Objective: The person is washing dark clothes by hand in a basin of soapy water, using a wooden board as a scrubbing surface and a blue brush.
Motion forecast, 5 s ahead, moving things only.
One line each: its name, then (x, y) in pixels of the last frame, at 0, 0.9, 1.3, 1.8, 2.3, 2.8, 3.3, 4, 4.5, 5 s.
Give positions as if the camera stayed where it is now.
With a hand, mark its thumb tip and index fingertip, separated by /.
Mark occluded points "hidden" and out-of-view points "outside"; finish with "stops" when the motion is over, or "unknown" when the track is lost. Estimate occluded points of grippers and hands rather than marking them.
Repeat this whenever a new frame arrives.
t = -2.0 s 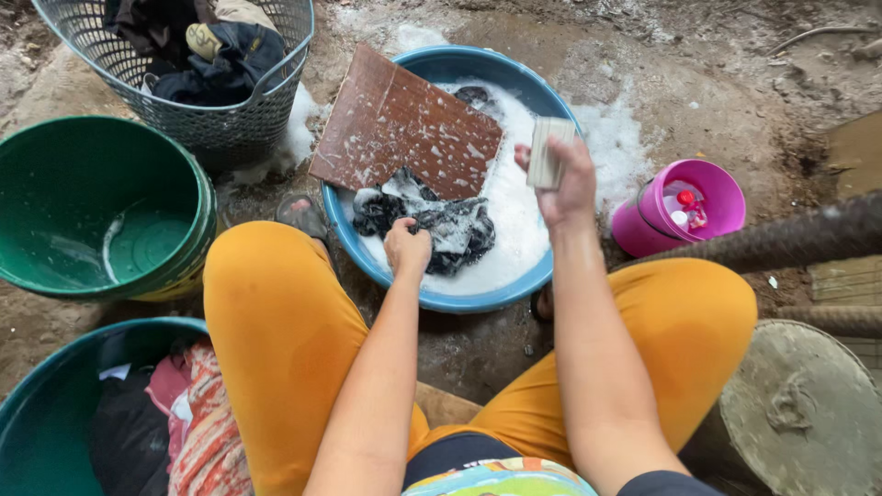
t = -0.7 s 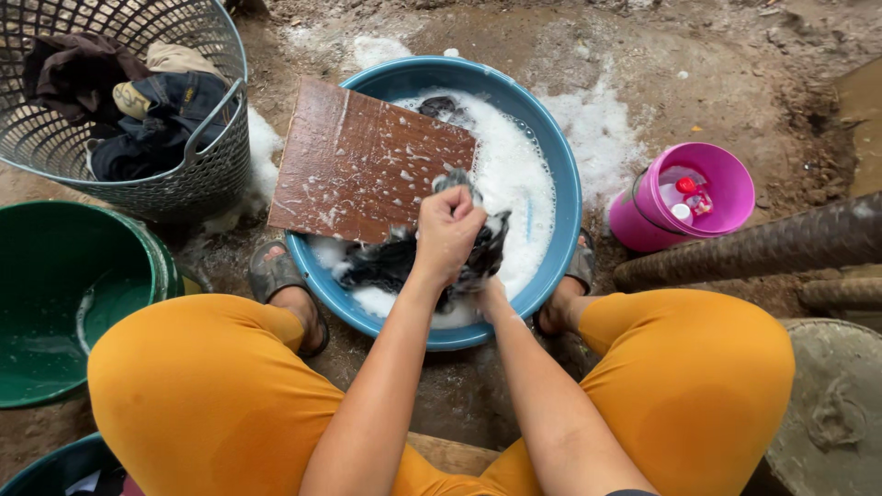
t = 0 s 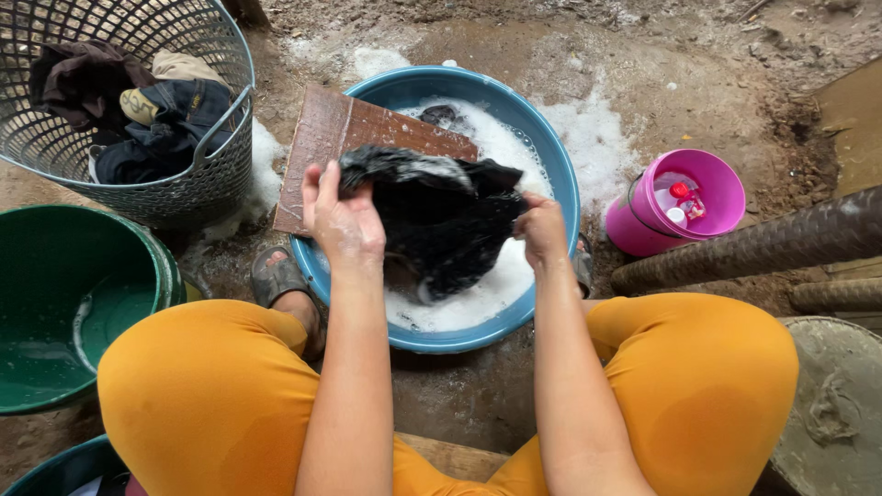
dark wet shorts: (434, 220) (408, 238) (402, 231) (446, 264) (419, 247) (401, 213) (406, 210) stops
white soap bar: hidden hidden hidden (464, 150) (503, 248) (455, 227) (382, 195) hidden hidden hidden
left hand: (337, 169)/(322, 167) (423, 215)/(416, 197) (463, 253)/(456, 261) (455, 258)/(452, 242) (390, 227)/(404, 219) (375, 205)/(381, 199) (355, 188)/(385, 181) (425, 201)/(451, 202) (417, 213)/(447, 220) (436, 216)/(449, 224)
right hand: (517, 224)/(511, 199) (482, 257)/(504, 264) (494, 228)/(502, 219) (440, 156)/(450, 138) (503, 239)/(515, 236) (508, 232)/(502, 231) (375, 200)/(387, 177) (457, 172)/(438, 175) (427, 171)/(425, 162) (443, 185)/(426, 180)

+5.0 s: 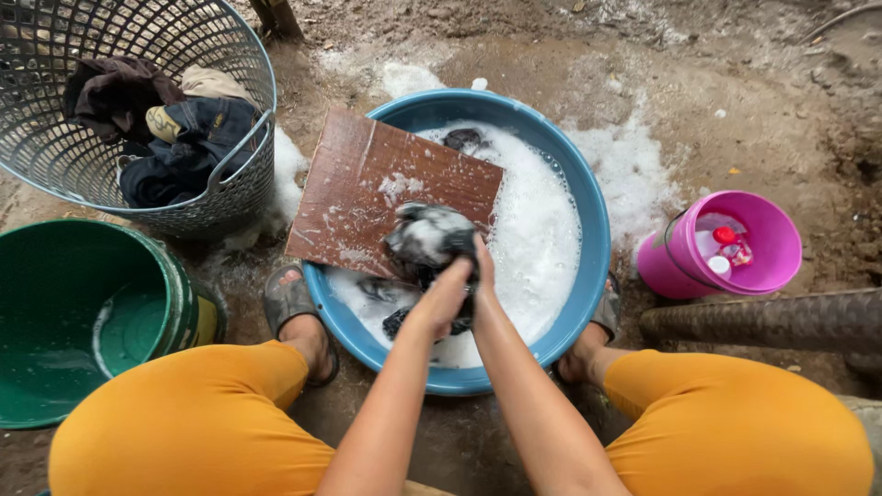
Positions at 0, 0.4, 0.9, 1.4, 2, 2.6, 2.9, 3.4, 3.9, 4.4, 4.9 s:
dark wet shorts: (431, 248) (431, 246) (396, 254) (409, 265) (426, 233) (415, 238) (458, 227) (480, 246) (413, 227) (397, 211) (411, 216)
white soap bar: hidden hidden hidden hidden hidden (458, 254) (567, 191) (566, 231) (543, 291) (423, 239) (430, 239)
left hand: (458, 258)/(472, 265) (431, 236)/(461, 230) (400, 264)/(421, 256) (453, 283)/(453, 266) (424, 250)/(429, 235) (424, 236)/(421, 223) (450, 245)/(446, 225) (467, 228)/(496, 220) (386, 242)/(426, 234) (384, 222)/(420, 223) (413, 213)/(440, 231)
right hand: (467, 230)/(449, 221) (475, 225)/(463, 209) (483, 260)/(482, 243) (470, 235)/(463, 229) (489, 281)/(488, 269) (456, 241)/(475, 227) (555, 192)/(558, 163) (576, 213)/(582, 195) (558, 282)/(554, 269) (417, 246)/(423, 225) (422, 242)/(425, 225)

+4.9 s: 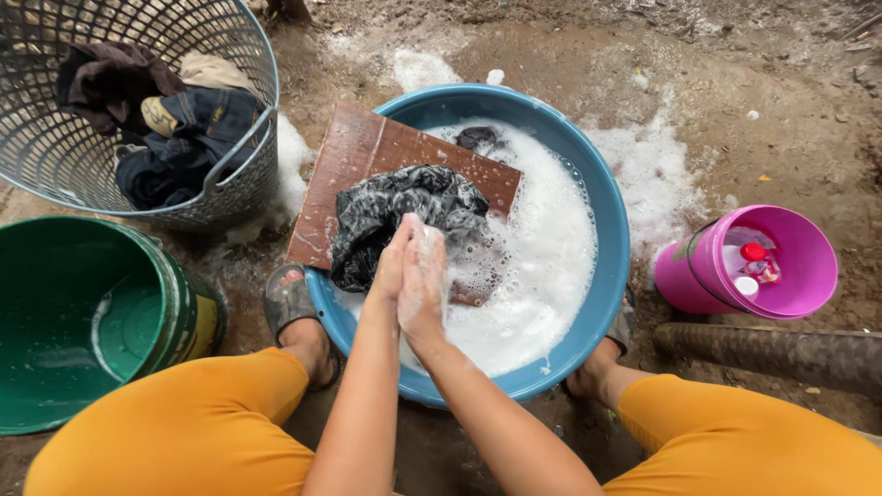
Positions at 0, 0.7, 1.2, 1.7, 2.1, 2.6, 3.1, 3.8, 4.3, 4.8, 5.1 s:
dark wet shorts: (407, 214) (432, 228) (436, 242) (414, 238) (436, 225) (418, 234) (402, 225) (446, 277) (441, 289) (499, 283) (489, 301)
white soap bar: (426, 241) hidden hidden hidden (527, 259) (476, 252) (408, 242) (519, 215) (475, 136) stops
left hand: (409, 211)/(437, 231) (402, 226)/(420, 229) (421, 241)/(421, 216) (405, 253)/(399, 269) (401, 215)/(409, 201) (403, 254)/(416, 250) (378, 266)/(393, 244) (415, 252)/(429, 263) (421, 251)/(419, 241) (497, 379)/(514, 359) (514, 396)/(517, 362)
right hand: (417, 245)/(421, 226) (466, 235)/(452, 233) (493, 210)/(480, 210) (401, 266)/(418, 253) (534, 247)/(546, 236) (532, 274)/(523, 265) (377, 262)/(389, 235) (529, 208)/(538, 202) (513, 178)/(533, 166) (432, 310)/(430, 288) (500, 293)/(488, 279)

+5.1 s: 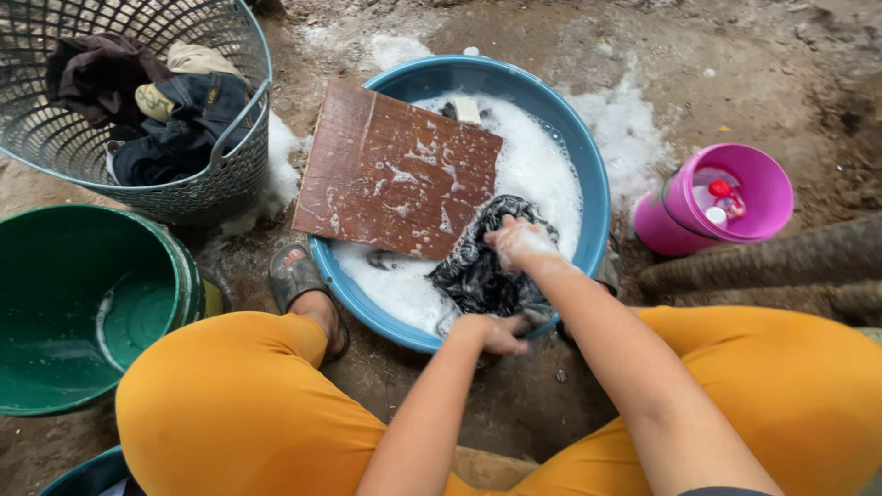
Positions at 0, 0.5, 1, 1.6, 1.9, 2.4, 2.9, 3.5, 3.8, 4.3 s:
dark wet shorts: (493, 262) (494, 265) (498, 271) (435, 276) (399, 274) (436, 241) (399, 200) (414, 232) (447, 214) (451, 205)
left hand: (525, 346)/(523, 318) (450, 319)/(443, 301) (454, 291)/(454, 293) (352, 198)/(352, 197) (265, 234)/(272, 228) (401, 259)/(405, 202) (306, 186)/(291, 117) (185, 101)/(186, 91) (211, 84)/(187, 87) (305, 100)/(231, 104)
right hand: (503, 254)/(490, 244) (498, 326)/(501, 277) (491, 296)/(504, 291) (470, 315)/(446, 301) (476, 253)/(470, 251) (436, 245)/(433, 240) (450, 263)/(454, 246) (550, 252)/(547, 230) (646, 209)/(661, 191) (693, 187)/(694, 186)

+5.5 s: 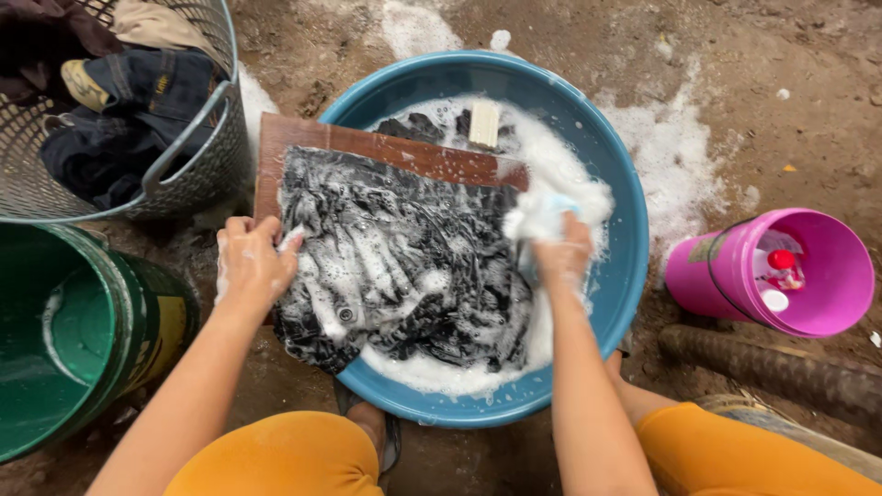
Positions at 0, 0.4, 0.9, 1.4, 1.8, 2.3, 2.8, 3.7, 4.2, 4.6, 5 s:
dark wet shorts: (407, 262) (391, 251) (389, 258) (398, 272) (423, 292) (406, 333) (432, 404) (422, 266) (419, 263) (410, 265) (368, 268)
blue scrub brush: (551, 216) (547, 244) (549, 262) (533, 172) (507, 202) (521, 230) (757, 290) (550, 245) (554, 240) (557, 236) (472, 190)
brown wooden board: (386, 214) (386, 214) (386, 214) (386, 214) (386, 214) (386, 214) (386, 214) (386, 214) (386, 214) (369, 211) (352, 209)
left hand: (300, 238)/(277, 232) (269, 194)/(266, 211) (331, 184)/(314, 138) (333, 205)/(326, 199) (310, 340)/(310, 318) (254, 428)/(216, 413) outside (329, 220)/(305, 221) (338, 220)/(317, 225) (290, 207)/(294, 228) (243, 228)/(234, 245)
right hand: (532, 223)/(567, 206) (549, 253)/(572, 237) (540, 246)/(546, 232) (518, 210)/(513, 190) (521, 252)/(487, 223) (525, 278)/(501, 248) (742, 335)/(747, 310) (540, 250)/(554, 235) (540, 250)/(538, 244) (540, 210)/(527, 201) (457, 216)/(449, 208)

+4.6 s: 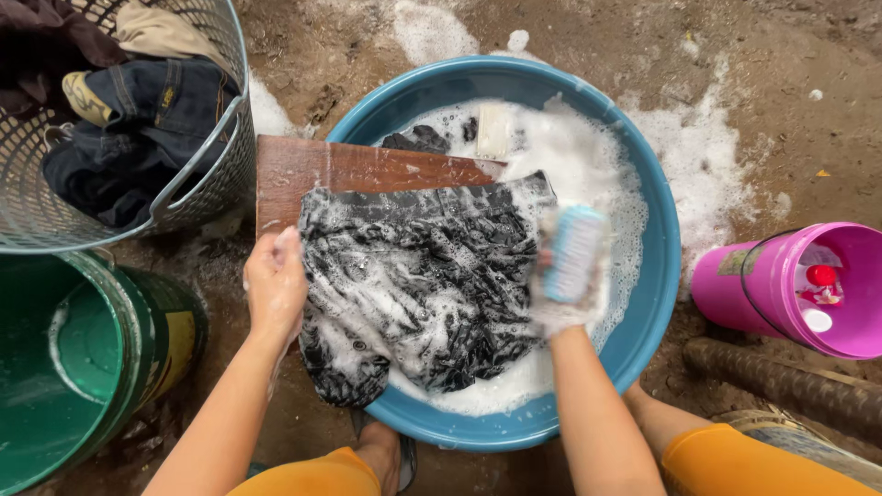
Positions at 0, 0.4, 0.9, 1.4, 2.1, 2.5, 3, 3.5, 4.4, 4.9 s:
dark wet shorts: (420, 287) (377, 289) (392, 298) (382, 299) (381, 305) (382, 299) (374, 295) (361, 297) (414, 281) (411, 267)
blue scrub brush: (573, 254) (485, 207) (453, 204) (493, 197) (504, 206) (519, 229) (526, 225) (473, 220) (563, 251) (574, 271)
brown wooden board: (379, 234) (365, 230) (375, 237) (371, 231) (376, 239) (382, 235) (372, 224) (368, 224) (393, 220) (393, 220)
left hand: (297, 229)/(301, 249) (248, 250)/(238, 267) (262, 265)/(256, 290) (252, 261)/(239, 287) (251, 262)/(238, 287) (243, 264)/(232, 291) (227, 255)/(214, 283) (211, 255)/(208, 280) (408, 210)/(399, 200) (497, 224)/(483, 197)
right hand: (556, 227)/(541, 216) (469, 234)/(461, 225) (438, 221)/(439, 209) (472, 214)/(472, 207) (459, 219)/(465, 212) (484, 240)/(490, 224) (490, 234)/(493, 223) (447, 240)/(454, 231) (575, 255)/(581, 240) (572, 263)/(564, 249)

